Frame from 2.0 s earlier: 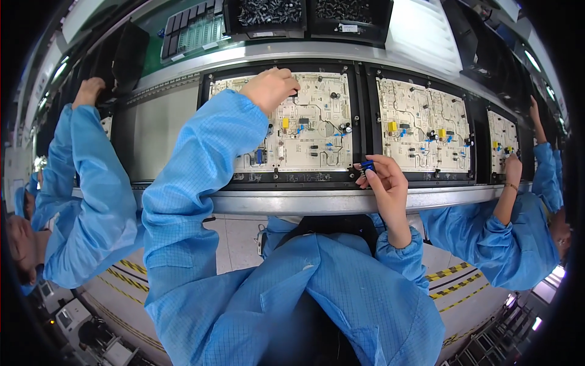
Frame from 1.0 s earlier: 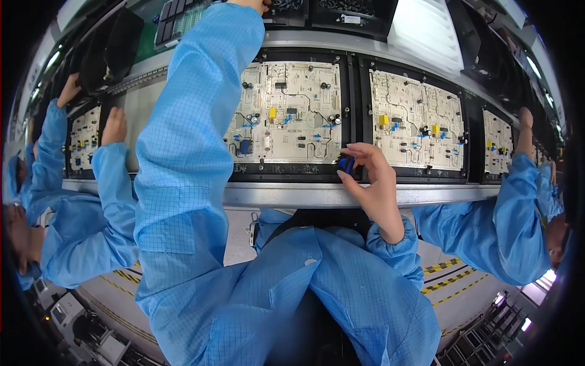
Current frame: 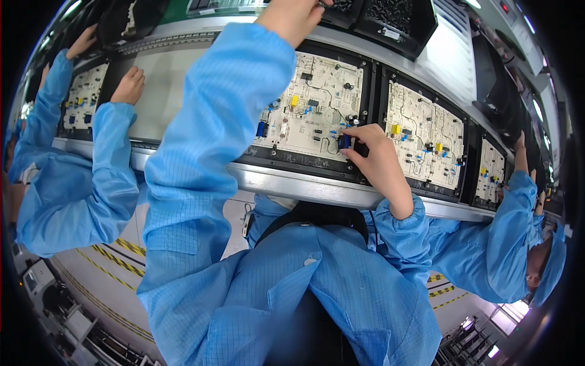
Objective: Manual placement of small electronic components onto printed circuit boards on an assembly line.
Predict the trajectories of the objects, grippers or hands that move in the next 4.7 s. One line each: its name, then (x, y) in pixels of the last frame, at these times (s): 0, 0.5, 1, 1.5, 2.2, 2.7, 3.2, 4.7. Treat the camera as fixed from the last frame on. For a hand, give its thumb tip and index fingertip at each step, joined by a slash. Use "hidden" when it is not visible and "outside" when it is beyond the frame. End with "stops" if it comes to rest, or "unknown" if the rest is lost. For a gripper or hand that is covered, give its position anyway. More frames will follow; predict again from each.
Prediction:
blue block component: (344, 142) (342, 144) (216, 121) stops
small black cylindrical capacitor: (323, 4) (316, 140) (330, 148) (328, 149) (323, 149) (323, 149) hidden hidden
small black cylindrical capacitor: hidden hidden hidden (380, 7) (423, 95) (423, 112) stops
small black cylindrical capacitor: hidden hidden hidden hidden hidden outside (388, 53) (391, 99)
left hand: (313, 9)/(317, 3) (310, 145)/(313, 134) (320, 153)/(325, 143) (322, 154)/(326, 143) (334, 4)/outside outside (392, 50)/(392, 58) (394, 107)/(397, 101)
right hand: (345, 151)/(345, 132) (347, 153)/(347, 133) (383, 4)/outside (379, 7)/(380, 9) (423, 98)/(422, 90) (424, 114)/(423, 112) (435, 98)/(435, 97) (428, 202)/(434, 181)

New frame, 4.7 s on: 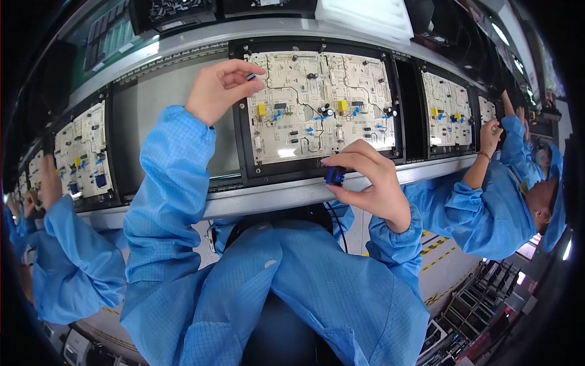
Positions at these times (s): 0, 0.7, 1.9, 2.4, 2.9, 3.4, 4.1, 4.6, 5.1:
small black cylindrical capacitor: (250, 77) (264, 78) (303, 152) (309, 147) stops
blue block component: (335, 175) (325, 140) stops
left hand: (257, 85)/(262, 75) (267, 87)/(270, 74) (303, 161)/(304, 149) (302, 154)/(304, 143) (301, 155)/(302, 144) (301, 153)/(301, 144) (300, 151)/(301, 136) outside (146, 13)/(146, 4)
right hand: (336, 187)/(329, 162) (333, 149)/(332, 132) (326, 153)/(324, 134) outside outside outside (386, 76)/(388, 73) (381, 81)/(379, 74) (381, 84)/(377, 79)

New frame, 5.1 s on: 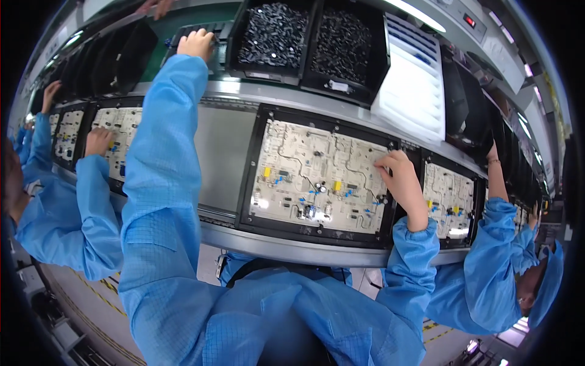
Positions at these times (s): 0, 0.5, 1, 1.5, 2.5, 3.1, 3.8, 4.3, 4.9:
black rectangular component: hidden (212, 40) (217, 35) (266, 89) (274, 144) stops
blue block component: hidden hidden hidden hidden (430, 63) (438, 65) (408, 204) (394, 242) (390, 236)
left hand: (206, 46)/(208, 37) (209, 43)/(210, 36) (214, 35)/(211, 33) (259, 92)/(261, 83) (272, 144)/(274, 139) (271, 146)/(274, 140) (307, 55)/(306, 44) (319, 52)/(314, 35) (312, 43)/(309, 39)
right hand: (382, 169)/(379, 164) (381, 167)/(380, 159) (379, 169)/(379, 161) (411, 111)/(413, 104) (427, 63)/(431, 59) (437, 59)/(442, 63) (406, 208)/(413, 187) (391, 245)/(396, 232) (386, 245)/(393, 228)

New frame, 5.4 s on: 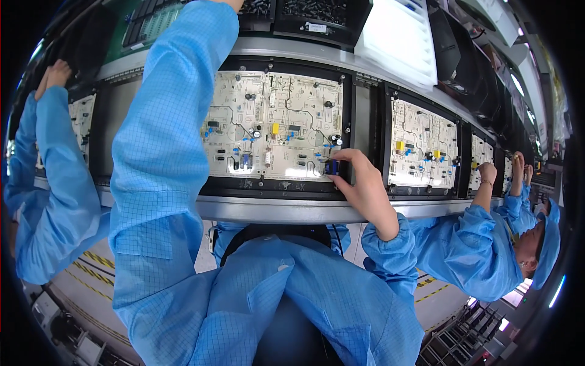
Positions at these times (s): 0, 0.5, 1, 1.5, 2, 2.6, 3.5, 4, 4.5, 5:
small black cylindrical capacitor: hidden (276, 51) (303, 175) (318, 164) (316, 169) stops
small black cylindrical capacitor: hidden hidden hidden (318, 11) (328, 11) (361, 11) (412, 170) (413, 178) (406, 179) (407, 179)
black rectangular component: hidden hidden hidden hidden hidden hidden (159, 30) (221, 19) (285, 99) (285, 95)
left hand: outside (269, 59)/(275, 40) (299, 181)/(304, 171) (303, 175)/(316, 163) (306, 174)/(316, 165) (302, 153)/(305, 138) (160, 29)/(159, 25) (210, 27)/(211, 18) (280, 96)/(281, 90) (282, 92)/(281, 85)
right hand: (335, 176)/(341, 157) (336, 172)/(335, 148) (314, 12)/(314, 6) (323, 13)/(318, 12) (331, 7)/(334, 3) (367, 21)/(365, 14) (413, 175)/(413, 169) (410, 180)/(411, 178) (404, 182)/(405, 178) (405, 182)/(407, 179)

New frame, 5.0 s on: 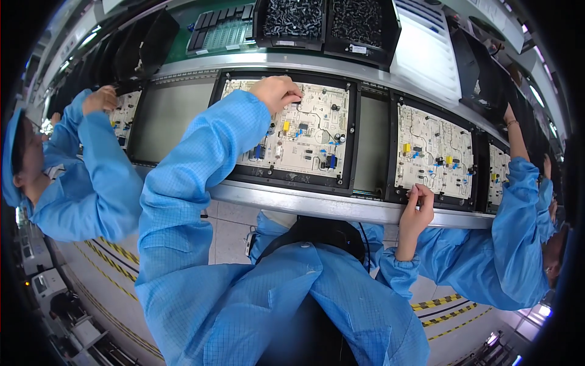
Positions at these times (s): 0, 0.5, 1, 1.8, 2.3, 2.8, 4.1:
small black cylindrical capacitor: (416, 186) (418, 187) (419, 188) (432, 129) (431, 130) (438, 134) (438, 134)
black rectangular component: hidden hidden (247, 33) (253, 21) (419, 129) (414, 124) (414, 124)
left hand: (298, 100)/(298, 95) (295, 98)/(294, 89) (243, 40)/(241, 34) (245, 29)/(240, 23) (400, 125)/(401, 118) (402, 123)/(401, 117) (405, 126)/(403, 122)
right hand: (414, 189)/(416, 186) (415, 189)/(418, 186) (417, 191)/(419, 188) (432, 131)/(432, 128) (430, 131)/(429, 126) (441, 112)/(441, 104) (456, 28)/(454, 34)

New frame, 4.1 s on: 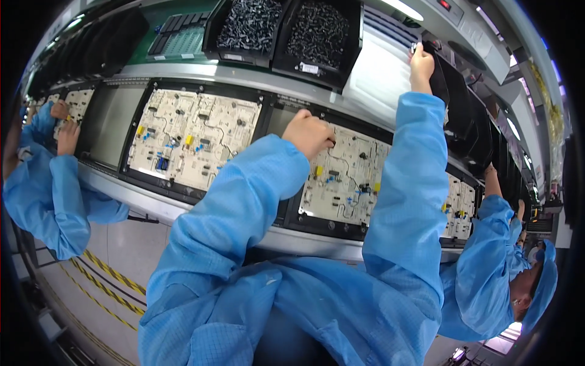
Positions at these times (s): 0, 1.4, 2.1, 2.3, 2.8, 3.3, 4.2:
blue block component: (414, 48) (371, 210) (361, 218) (358, 224) (356, 207) (357, 205) (353, 207)
small black cylindrical capacitor: hidden hidden hidden hidden hidden (300, 95) (318, 122)
left hand: (330, 146)/(329, 142) (308, 76)/(311, 64) (262, 40)/(263, 33) (259, 38)/(259, 33) (276, 30)/(279, 23) (298, 90)/(309, 89) (310, 123)/(318, 121)
right hand: (414, 43)/(412, 50) (363, 217)/(373, 202) (351, 223)/(362, 209) (350, 231)/(364, 215) (359, 215)/(364, 200) (358, 213)/(362, 197) (356, 189)/(361, 176)

